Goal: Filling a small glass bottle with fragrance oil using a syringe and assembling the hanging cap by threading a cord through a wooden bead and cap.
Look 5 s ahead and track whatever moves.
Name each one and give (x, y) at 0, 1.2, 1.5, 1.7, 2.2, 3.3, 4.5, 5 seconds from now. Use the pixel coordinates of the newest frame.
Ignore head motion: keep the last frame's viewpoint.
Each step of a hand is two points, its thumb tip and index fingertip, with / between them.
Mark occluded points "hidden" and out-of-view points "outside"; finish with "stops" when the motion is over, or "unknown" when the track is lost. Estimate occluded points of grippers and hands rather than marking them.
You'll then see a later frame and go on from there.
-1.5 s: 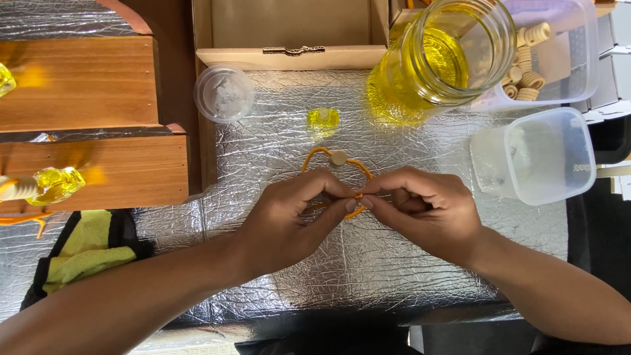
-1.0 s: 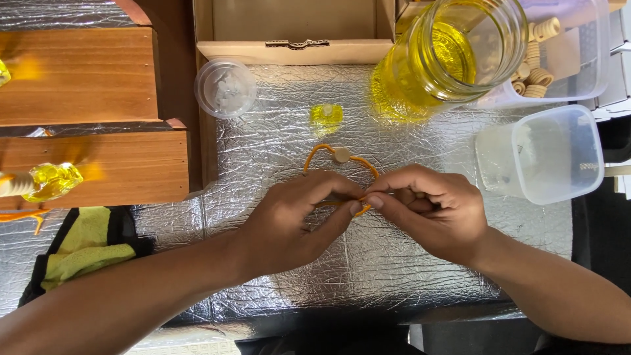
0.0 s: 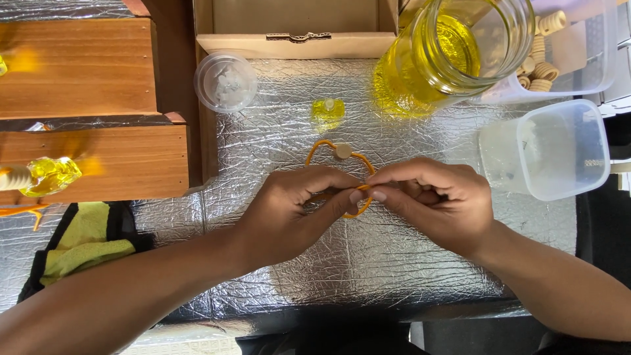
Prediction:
small wooden bead: hidden hidden hidden hidden (384, 170) (375, 177) (374, 179) (373, 184)
right hand: (374, 191)/(366, 176) (392, 181)/(376, 168) (395, 162)/(379, 151) (383, 180)/(390, 166) (386, 181)/(379, 157) (381, 193)/(377, 167) (379, 196)/(382, 181) (377, 202)/(382, 187)

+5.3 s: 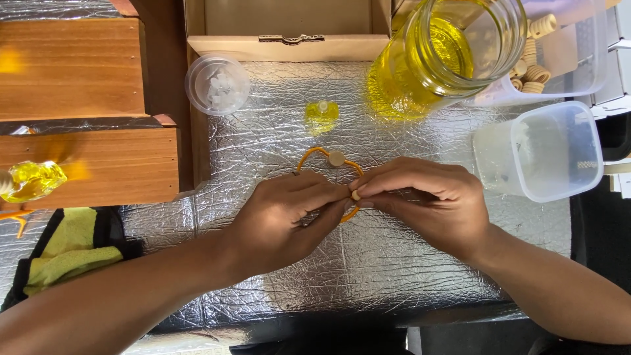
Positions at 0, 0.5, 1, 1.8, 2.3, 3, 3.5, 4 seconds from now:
orange cord: (356, 167) (356, 166) (358, 166) (363, 179) (383, 172) (394, 165) (390, 170) (386, 175)
ribbed wooden cap: (336, 159) (336, 159) (336, 159) (336, 159) (337, 175) (337, 183) hidden hidden
left hand: (348, 207)/(359, 199) (345, 198)/(353, 186) (354, 208)/(363, 192) (354, 212)/(364, 202) (354, 214)/(364, 199) (355, 213)/(365, 197) (357, 216)/(367, 197) (353, 206)/(360, 200)
right hand: (365, 204)/(361, 192) (367, 197)/(359, 183) (374, 189)/(368, 181) (364, 203)/(357, 180) (394, 167)/(390, 150) (384, 184)/(380, 169) (379, 190)/(378, 179) (368, 198)/(358, 180)

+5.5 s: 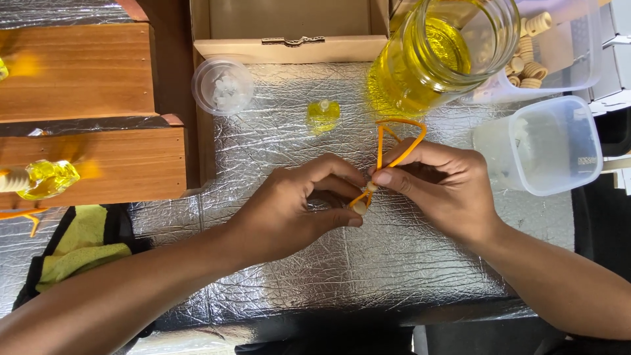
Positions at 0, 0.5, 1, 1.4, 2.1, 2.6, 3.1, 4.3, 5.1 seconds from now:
orange cord: (399, 159) (393, 172) (398, 156) (392, 158) (389, 161) (387, 158) (392, 156) (365, 115) (362, 116)
ribbed wooden cap: (360, 207) (352, 223) (356, 194) (354, 195) (353, 197) (348, 195) (353, 182) (389, 136) (382, 151)
small wooden bead: (371, 186) (368, 186) (365, 186) (365, 187) (361, 189) (358, 187) hidden (393, 120) (387, 133)
small glass bottle of yellow oil: (322, 112) (322, 112) (322, 112) (322, 112) (322, 112) (322, 112) (322, 112) (350, 177) (359, 193)
left hand: (360, 227)/(364, 187) (363, 214)/(372, 207) (359, 215)/(359, 186) (358, 212)/(352, 200) (357, 215)/(356, 198) (358, 214)/(352, 180) (356, 203)/(337, 170) (353, 197)/(340, 165) (359, 213)/(354, 179)
right hand: (377, 179)/(378, 168) (369, 196)/(367, 188) (381, 174)/(379, 165) (371, 183)/(367, 177) (366, 187)/(363, 177) (365, 183)/(362, 181) (362, 190)/(356, 172) (402, 146)/(390, 130) (398, 148)/(396, 146)

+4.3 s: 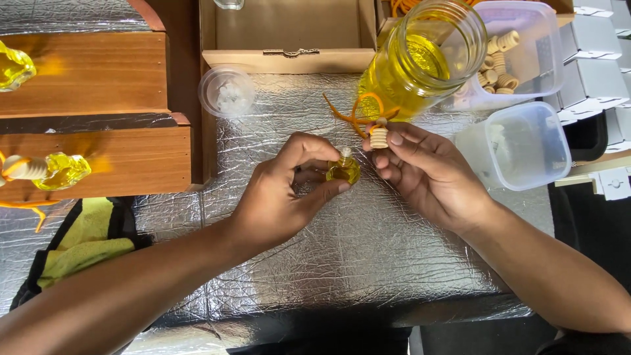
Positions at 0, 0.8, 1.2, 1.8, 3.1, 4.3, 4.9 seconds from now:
orange cord: (357, 118) (354, 119) (366, 123) (390, 121) (374, 112) (371, 134) (366, 149)
ribbed wooden cap: (379, 138) (373, 152) (376, 159) (396, 152) (379, 144) (370, 169) (362, 170)
small wooden bead: (382, 122) (376, 135) (378, 142) hidden (376, 128) hidden hidden
small glass bottle of yellow oil: (343, 171) (352, 185) (353, 189) (353, 189) (353, 190) (354, 195) (347, 186)
left hand: (346, 190)/(335, 160) (352, 204)/(347, 173) (355, 208)/(352, 158) (355, 208)/(352, 165) (353, 212)/(352, 168) (354, 218)/(361, 160) (352, 206)/(344, 152)
right hand: (391, 145)/(380, 132) (387, 148)/(385, 146) (384, 152)/(364, 148) (394, 137)/(396, 151) (392, 145)/(375, 138) (376, 156)/(373, 166) (368, 182)/(379, 157)

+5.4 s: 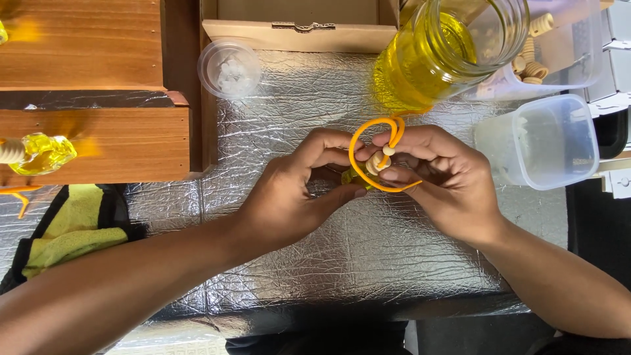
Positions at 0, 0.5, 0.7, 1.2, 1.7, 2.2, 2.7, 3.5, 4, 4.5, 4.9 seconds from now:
orange cord: (392, 124) (404, 133) (397, 130) (406, 129) (409, 130) (413, 143) (413, 126) (411, 124) (418, 131) (431, 121) (430, 133)
ribbed wooden cap: (378, 164) (382, 172) (378, 171) (378, 157) (376, 157) (377, 161) (382, 152) (379, 159) (378, 160) (393, 154) (383, 169)
small wooden bead: (388, 150) (398, 162) (391, 157) (391, 145) (391, 147) (387, 157) (397, 142) (397, 147) (398, 153) (414, 142) (403, 161)
small glass bottle of yellow oil: (357, 178) (360, 183) (362, 181) (368, 178) (362, 174) (360, 173) (369, 174) (364, 174) (356, 174) (370, 173) (363, 181)
left hand: (367, 197)/(362, 146) (367, 201)/(373, 175) (366, 201)/(369, 179) (362, 198)/(362, 183) (365, 197)/(366, 162) (363, 194)/(357, 169) (357, 180)/(358, 171) (357, 184)/(355, 166) (361, 203)/(336, 128) (345, 163)/(360, 170) (361, 207)/(350, 163)
right hand: (383, 177)/(382, 144) (372, 193)/(379, 157) (369, 197)/(370, 160) (380, 174)/(377, 148) (381, 173)/(377, 147) (375, 177)/(378, 155) (384, 168)/(381, 144) (385, 174)/(379, 151) (379, 175)/(376, 152) (397, 165)/(390, 143) (386, 177)/(379, 159)

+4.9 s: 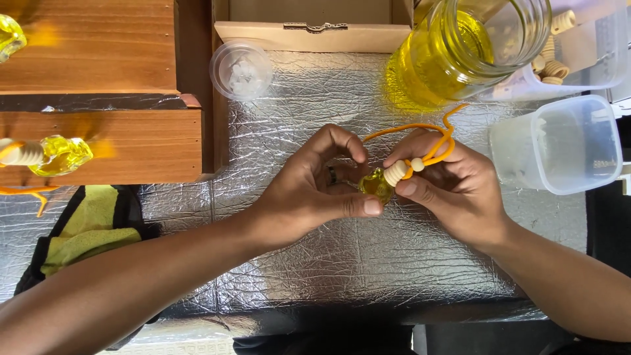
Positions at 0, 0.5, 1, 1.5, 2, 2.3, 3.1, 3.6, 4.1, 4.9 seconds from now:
orange cord: (446, 136) (440, 141) (439, 147) (440, 156) (440, 161) (441, 155) (424, 144) (316, 89) (309, 86) (316, 67)
ribbed wooden cap: (396, 173) (390, 176) (388, 185) (385, 192) (384, 188) (391, 170) (387, 213) (331, 104) (354, 121) (358, 92)
small wooden bead: (417, 165) (410, 172) (408, 178) (405, 188) (404, 187) (409, 163) (398, 196) (376, 152) (354, 109) (353, 80)
small glass bottle of yellow oil: (376, 185) (366, 185) (366, 194) (361, 203) (360, 199) (371, 185) (364, 206) (345, 115) (345, 131) (355, 110)
left hand: (374, 212)/(362, 166) (381, 212)/(367, 181) (381, 217)/(363, 204) (378, 215)/(349, 212) (372, 206)/(350, 200) (379, 208)/(377, 191) (380, 235)/(387, 214) (342, 141)/(340, 118) (347, 135)/(346, 115) (333, 123)/(325, 105)
right hand: (399, 181)/(392, 163) (391, 188)/(384, 166) (390, 194)/(382, 173) (386, 202)/(381, 182) (385, 198)/(381, 179) (402, 180)/(396, 166) (401, 160)/(391, 159) (399, 164)/(371, 163) (373, 173)/(362, 143) (373, 166)/(367, 123)

